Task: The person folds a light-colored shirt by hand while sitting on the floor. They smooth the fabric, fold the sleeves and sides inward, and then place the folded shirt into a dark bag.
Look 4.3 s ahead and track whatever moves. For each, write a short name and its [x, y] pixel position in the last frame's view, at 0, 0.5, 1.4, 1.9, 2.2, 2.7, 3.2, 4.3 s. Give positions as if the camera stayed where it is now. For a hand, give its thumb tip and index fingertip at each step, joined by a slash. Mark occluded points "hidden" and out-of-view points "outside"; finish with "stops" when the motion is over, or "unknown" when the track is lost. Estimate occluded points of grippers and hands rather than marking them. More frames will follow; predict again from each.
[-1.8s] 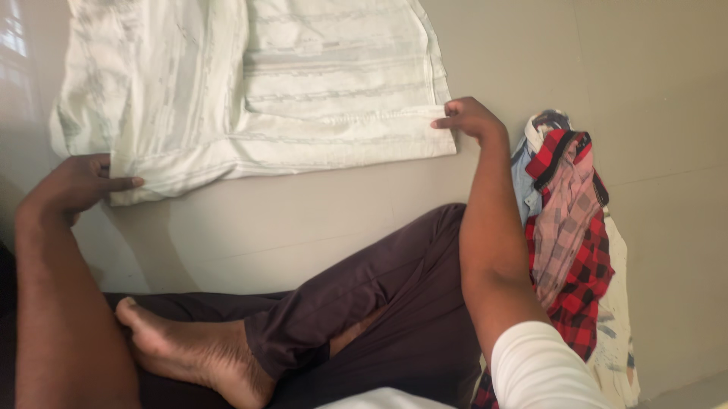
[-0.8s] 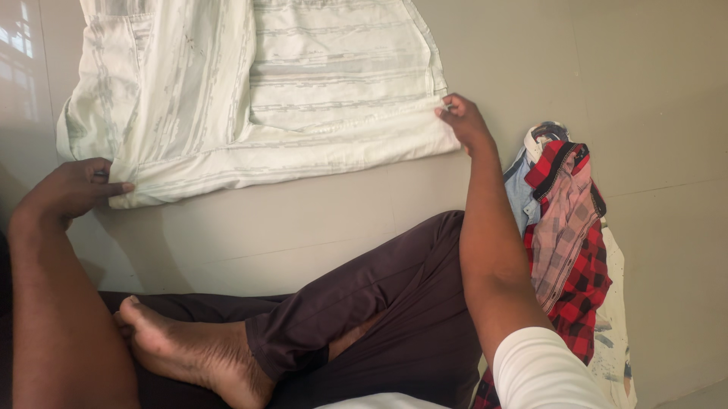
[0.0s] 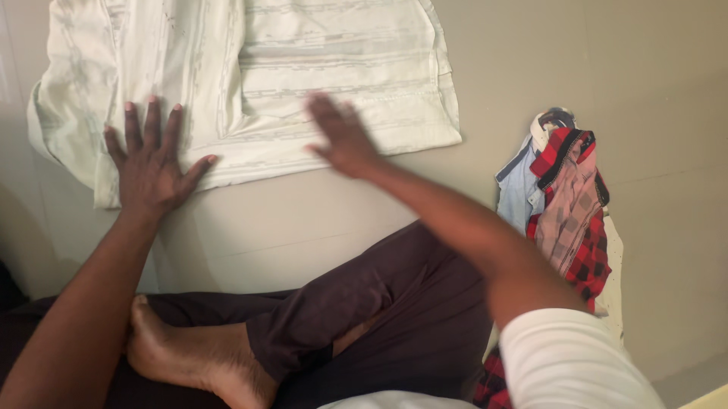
white striped shirt: [248, 74] [248, 74] [248, 74] [246, 91] [245, 101] [244, 115] [250, 123] [238, 133]
left hand: [216, 160]/[180, 109] [209, 177]/[170, 121] [205, 134]/[167, 99] unknown
right hand: [310, 146]/[313, 102] [405, 135]/[418, 95] [358, 139]/[368, 120] [348, 113]/[354, 94] [343, 107]/[348, 91] [419, 74]/[382, 89] [379, 108]/[388, 95] [427, 120]/[426, 106]

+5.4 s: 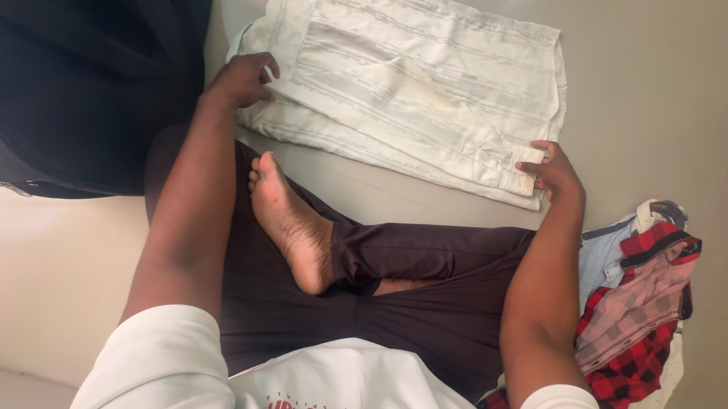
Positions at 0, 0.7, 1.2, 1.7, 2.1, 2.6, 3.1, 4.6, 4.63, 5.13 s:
white striped shirt: [400, 91] [394, 80] [380, 68] [388, 69] [394, 75] [386, 79] stops
left hand: [271, 101]/[273, 77] [265, 114]/[278, 82] [432, 116]/[424, 79] [351, 66]/[325, 31] [342, 66]/[311, 32] [283, 37]/[237, 16] [376, 97]/[352, 58] [387, 64]/[369, 16] [387, 63]/[370, 15] outside
right hand: [516, 168]/[534, 145] [522, 170]/[534, 149] [470, 160]/[496, 148] [480, 153]/[508, 142] [480, 158]/[510, 148] [478, 151]/[497, 151] [454, 151]/[481, 139] [536, 88]/[562, 74] [540, 87]/[566, 74] [560, 41]/[564, 34]

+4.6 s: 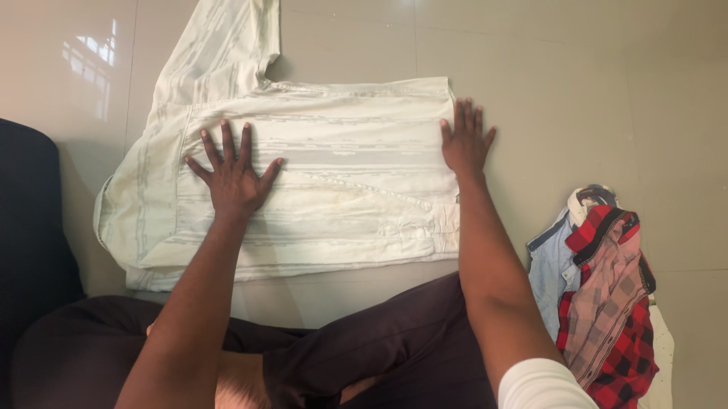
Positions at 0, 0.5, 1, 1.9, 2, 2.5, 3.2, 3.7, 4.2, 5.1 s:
white striped shirt: [290, 178] [290, 178] [285, 149] [295, 213] [295, 211] [279, 209] [275, 200] stops
left hand: [282, 160]/[247, 122] [181, 77]/[152, 67] [162, 79]/[144, 73] [165, 159]/[163, 160] [173, 159]/[161, 151] [168, 167]/[157, 143] [225, 177]/[201, 141] [231, 169]/[205, 132] [234, 165]/[209, 130] [259, 198]/[227, 150]
right hand: [443, 119]/[461, 98] [440, 77]/[441, 71] unknown

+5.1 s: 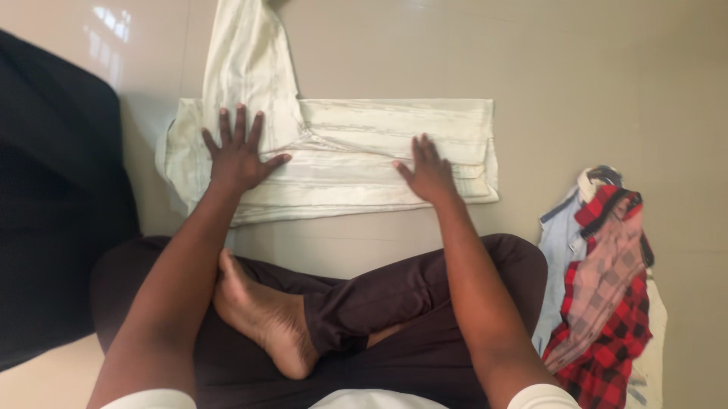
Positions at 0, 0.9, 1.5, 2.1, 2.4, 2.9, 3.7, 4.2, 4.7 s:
white striped shirt: [328, 153] [327, 161] [326, 166] [306, 160] [304, 160] [299, 163] [304, 162] [329, 165] [318, 157]
right hand: [397, 165]/[418, 142] [396, 114]/[399, 113] [417, 128]/[406, 128] [396, 142]/[385, 131] [391, 158]/[390, 120] [361, 163]/[360, 142] [465, 116]/[454, 100] [523, 133]/[509, 127] [426, 156]/[416, 131]

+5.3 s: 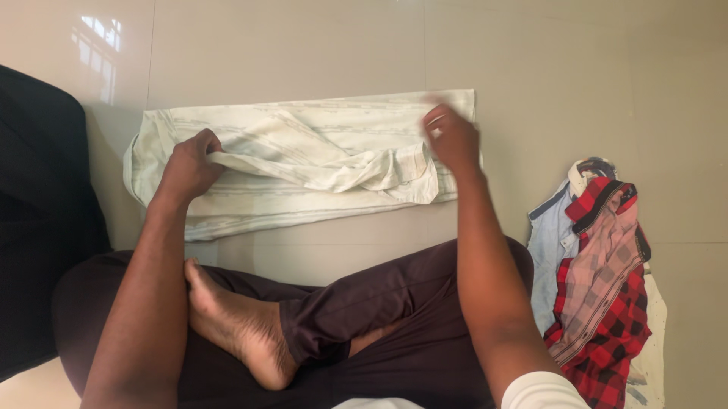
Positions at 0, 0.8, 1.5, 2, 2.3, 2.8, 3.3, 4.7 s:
left hand: [219, 165]/[215, 152] [214, 169]/[216, 153] [213, 151]/[200, 135] [196, 138]/[190, 124] [195, 133]/[184, 117] [350, 177]/[336, 140] [262, 133]/[220, 107] [301, 129]/[277, 99]
right hand: [424, 119]/[427, 106] [418, 171]/[420, 159] [453, 121]/[465, 103] [462, 122]/[465, 104] [462, 125]/[466, 107] [419, 123]/[433, 97] [406, 125]/[424, 98] [411, 110]/[432, 85]

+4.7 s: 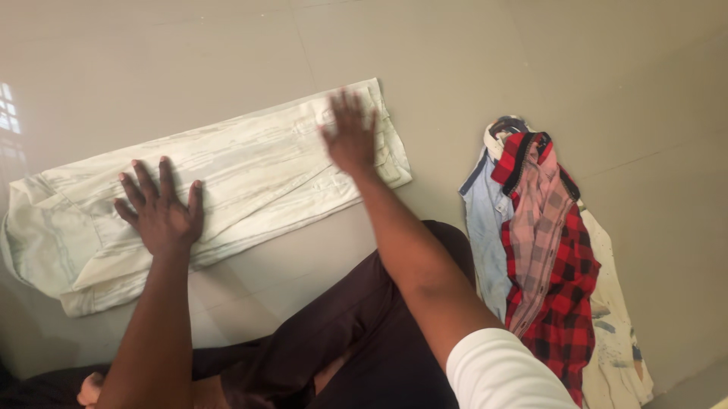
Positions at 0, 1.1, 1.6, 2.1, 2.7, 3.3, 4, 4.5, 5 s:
white striped shirt: [210, 195] [210, 195] [218, 198] [212, 204] [169, 200] [167, 210] [200, 204] stops
left hand: [199, 182]/[163, 157] [197, 184]/[155, 159] [318, 171]/[291, 138] [311, 167]/[284, 139] [216, 167]/[236, 163] [188, 184]/[208, 173] [235, 190]/[253, 181] [237, 193]/[246, 185] [242, 196]/[245, 184]
right hand: [318, 125]/[331, 93] [443, 79]/[446, 69] [364, 130]/[389, 112] [369, 117]/[373, 110] [322, 122]/[316, 125] [253, 180]/[253, 146] [284, 136]/[291, 107] [297, 183]/[298, 151] [283, 146]/[286, 117]

